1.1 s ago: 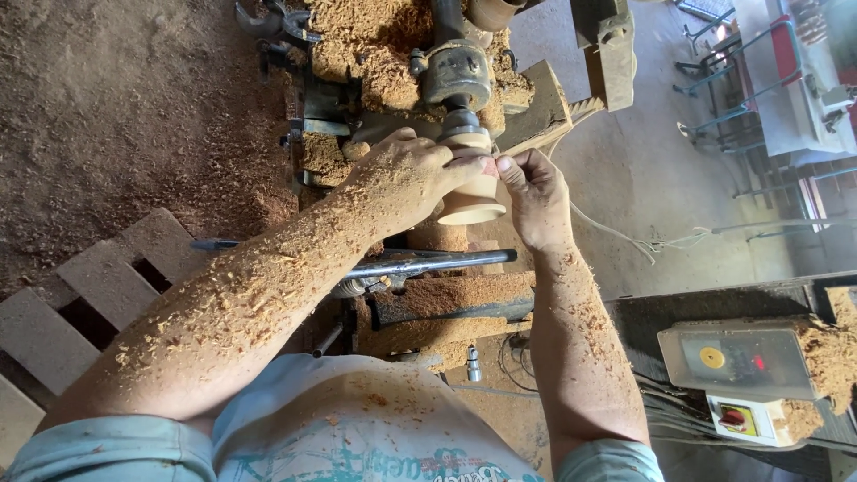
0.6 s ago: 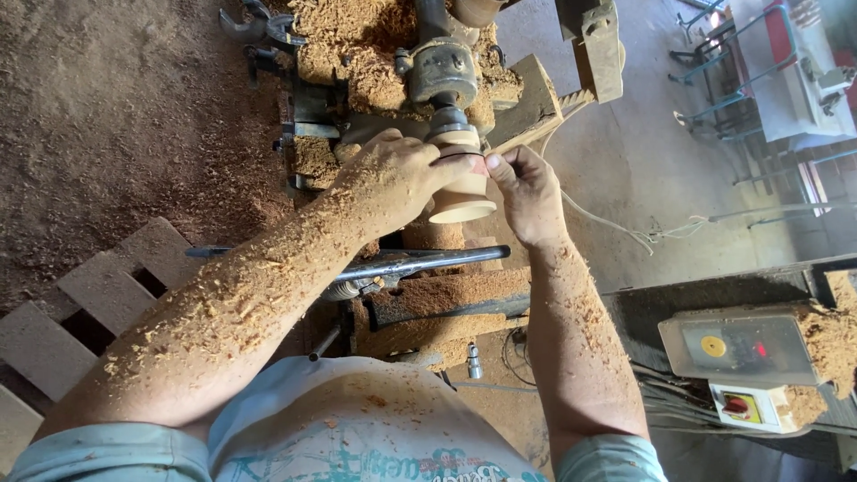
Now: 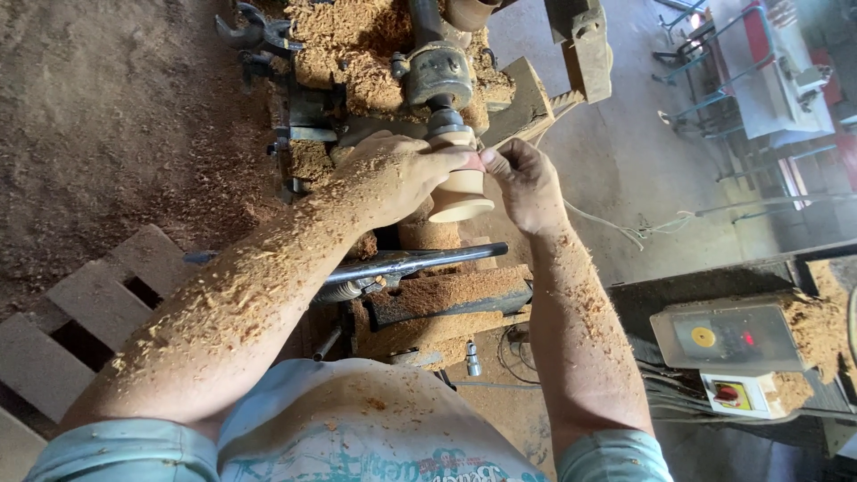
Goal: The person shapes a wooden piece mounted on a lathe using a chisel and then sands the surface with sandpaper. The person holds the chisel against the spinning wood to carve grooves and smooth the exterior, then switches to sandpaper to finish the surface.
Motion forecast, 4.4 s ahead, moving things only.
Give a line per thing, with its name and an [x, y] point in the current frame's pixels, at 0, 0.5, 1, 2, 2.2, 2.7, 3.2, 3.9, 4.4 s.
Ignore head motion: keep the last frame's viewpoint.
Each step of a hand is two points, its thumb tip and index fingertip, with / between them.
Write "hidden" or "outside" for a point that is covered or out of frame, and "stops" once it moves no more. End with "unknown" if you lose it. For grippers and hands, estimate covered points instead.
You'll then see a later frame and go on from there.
small reddish sandpaper piece: [473, 161] [472, 182] [471, 186] [474, 199] [477, 203] [472, 199] [462, 188] [484, 197] [494, 196]
left hand: [444, 173]/[473, 158] [448, 191]/[469, 184] [456, 184]/[476, 185] [454, 195]/[470, 195] [458, 205]/[472, 202] [460, 200]/[468, 197] [459, 198]/[446, 194] [465, 201]/[469, 197] [470, 197]/[478, 191]
right hand: [478, 150]/[485, 163] [484, 168]/[488, 182] [474, 176]/[490, 185] [472, 186]/[486, 203] [477, 189]/[489, 204] [476, 188]/[489, 201] [470, 178]/[486, 190] [505, 230]/[499, 248] [443, 266]/[453, 269]

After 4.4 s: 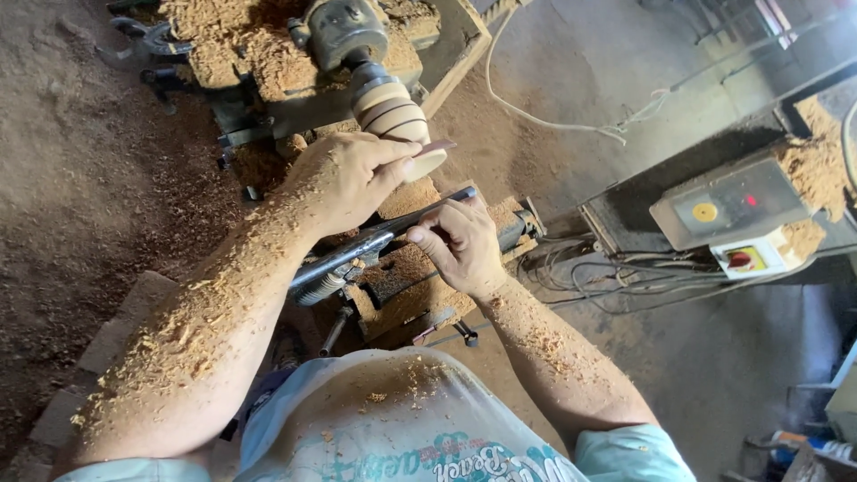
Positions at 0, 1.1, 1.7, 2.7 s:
small reddish sandpaper piece: [435, 147] [413, 160] [411, 156] [399, 142]
left hand: [409, 157]/[418, 147] [406, 161]/[403, 152] [405, 152]/[401, 151] [389, 149]/[363, 157]
right hand: [412, 233]/[424, 233] [404, 178]/[419, 151] [397, 174]/[415, 149] [408, 146]/[435, 138]

